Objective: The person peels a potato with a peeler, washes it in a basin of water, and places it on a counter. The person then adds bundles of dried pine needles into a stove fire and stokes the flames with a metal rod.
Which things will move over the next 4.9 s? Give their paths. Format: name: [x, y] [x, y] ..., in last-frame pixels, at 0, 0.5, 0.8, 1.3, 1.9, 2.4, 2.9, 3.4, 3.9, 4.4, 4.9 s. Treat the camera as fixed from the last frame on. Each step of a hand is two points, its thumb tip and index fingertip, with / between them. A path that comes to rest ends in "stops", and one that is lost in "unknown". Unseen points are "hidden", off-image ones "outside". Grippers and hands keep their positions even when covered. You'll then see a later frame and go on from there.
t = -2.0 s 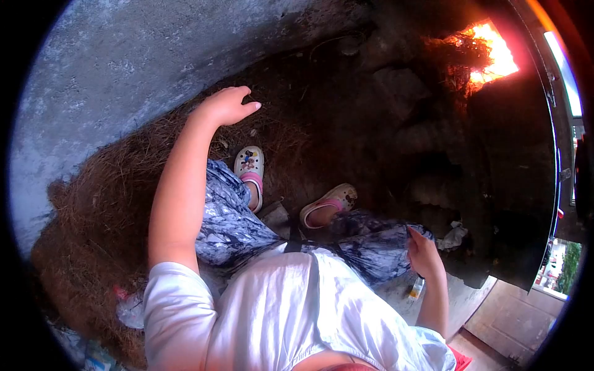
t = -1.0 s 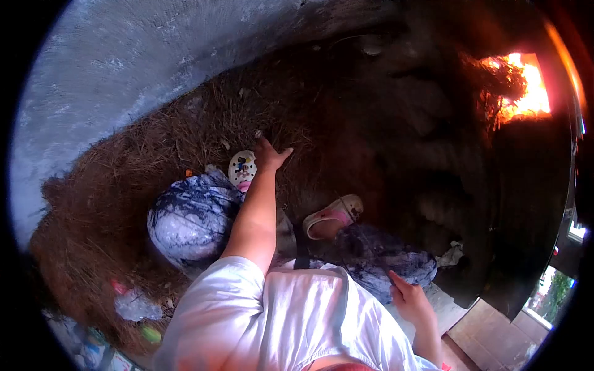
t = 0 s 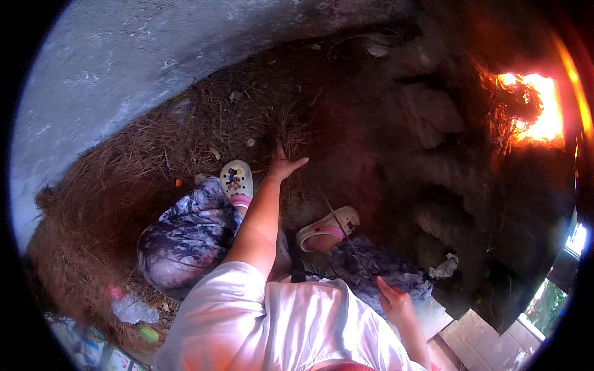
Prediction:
thin metal rod: [343, 230] [342, 237] [349, 241] [360, 270] [390, 294] [429, 228] [422, 233] [436, 226] [438, 232] [440, 238] [426, 224]
bundle of dried pine needles: [286, 139] [280, 132] [279, 120] [288, 124] [244, 88] outside [524, 101] [512, 79] [511, 81] [520, 93] [510, 87]
left hand: [306, 161]/[275, 136] [294, 148]/[272, 134] [286, 126]/[270, 113] [275, 110]/[283, 107] [219, 67]/[234, 64] outside [539, 132]/[536, 116] [528, 88]/[530, 77] [520, 111]/[531, 85] [519, 136]/[520, 107] [537, 126]/[527, 114]
right hand: [380, 297]/[379, 279] [385, 304]/[384, 290] [389, 306]/[388, 294] [390, 322]/[392, 312] [401, 323]/[405, 312] [418, 258]/[412, 250] [415, 255]/[409, 251] [430, 255]/[427, 234] [441, 254]/[438, 232] [431, 269]/[427, 245] [417, 257]/[411, 246]

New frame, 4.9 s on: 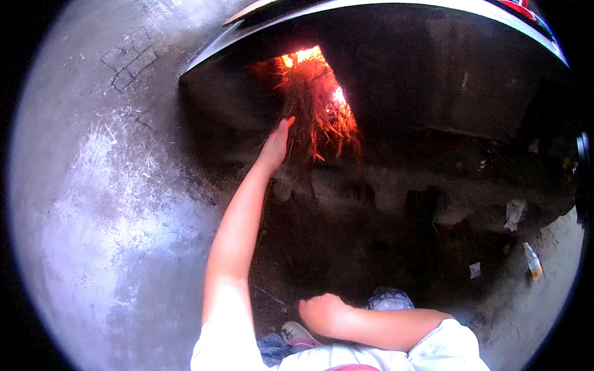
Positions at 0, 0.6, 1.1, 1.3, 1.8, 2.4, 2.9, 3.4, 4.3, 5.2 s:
thin metal rod: [275, 300] [288, 257] [375, 249] [387, 244] [392, 229] [367, 255] [347, 252] [369, 235] [257, 307] [235, 323]
left hand: [286, 121]/[294, 118] [226, 307]/[235, 293] [229, 309]/[235, 298] [231, 309]/[237, 298] unknown
right hand: [309, 316]/[310, 311] [336, 284]/[328, 265] [428, 307]/[425, 291] [435, 303]/[434, 286] [431, 279]/[431, 261] [420, 328]/[422, 310] [393, 301]/[396, 283] [407, 278]/[407, 259] [321, 357]/[323, 346] [237, 335]/[238, 330]

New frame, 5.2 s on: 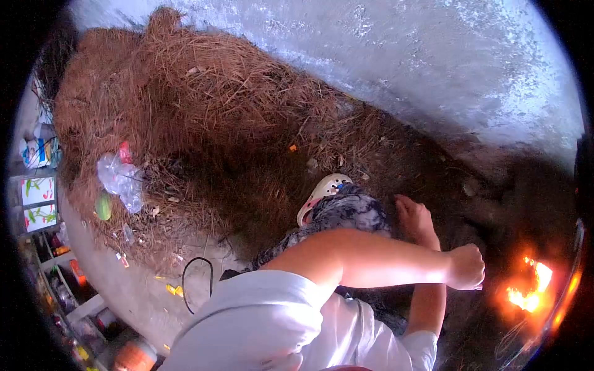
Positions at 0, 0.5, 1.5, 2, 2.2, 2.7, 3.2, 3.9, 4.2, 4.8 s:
thin metal rod: [422, 211] [404, 183] [389, 147] [426, 98] [454, 146] [234, 198] [353, 161] [285, 182] [375, 171] [384, 127]
loose clump of dried pine needles: hidden hidden hidden hidden hidden hidden [264, 141] [272, 148] [299, 141] [316, 136]
left hand: [476, 289]/[466, 275] [491, 279]/[484, 274] [500, 292]/[500, 285] [474, 260]/[472, 250] [449, 277]/[446, 267] [420, 289]/[417, 281] [416, 299]/[414, 291] [413, 307]/[413, 299] [406, 312]/[407, 304] [393, 308]/[395, 300]
right hand: [401, 203]/[401, 197] [443, 187]/[457, 191] [432, 147]/[451, 151] [494, 184]/[503, 193] [469, 171]/[481, 172] [258, 198]/[260, 193] [421, 163]/[437, 168] [309, 179]/[323, 175] [432, 181]/[445, 187] [423, 150]/[440, 154]

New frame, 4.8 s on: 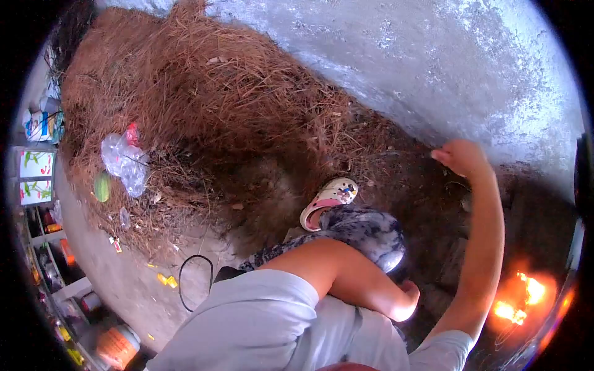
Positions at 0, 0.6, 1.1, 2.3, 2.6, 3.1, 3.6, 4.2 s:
thin metal rod: [399, 134] [417, 113] [359, 118] [423, 183] [422, 164] [406, 177] [386, 192] [402, 199]
loose clump of dried pine needles: [334, 137] [343, 140] [343, 140] [367, 149] [369, 151] [368, 150] [371, 157] [376, 155]
left hand: [391, 309]/[393, 303] [387, 303]/[389, 296] [379, 294]/[383, 292] [383, 303]/[386, 295] [379, 303]/[381, 296] [373, 306]/[377, 297] [376, 305]/[380, 295] [375, 310]/[380, 301]
right hand: [434, 159]/[448, 164] [481, 167]/[482, 184] [383, 158]/[382, 149] [448, 217]/[452, 224] [449, 186]/[450, 197] [429, 208]/[430, 207] [406, 205]/[415, 214] [429, 219]/[436, 227]

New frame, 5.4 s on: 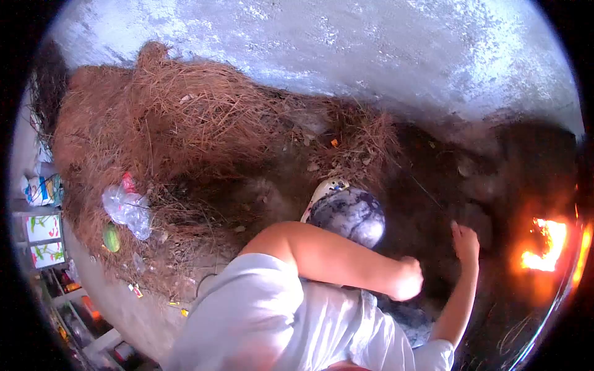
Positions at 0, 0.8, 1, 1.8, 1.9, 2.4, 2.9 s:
thin metal rod: [422, 188] [413, 150] [408, 148] [412, 151] [412, 151] hidden hidden
loose clump of dried pine needles: [369, 144] [359, 127] stops
left hand: [395, 295]/[399, 283] [278, 120]/[270, 102] [278, 121]/[270, 104] [316, 146]/[312, 136] [337, 149]/[333, 140] [294, 109]/[294, 89] [274, 127]/[282, 116]
right hand: [453, 224]/[456, 234] [452, 166]/[463, 176] [452, 167]/[461, 176] stops

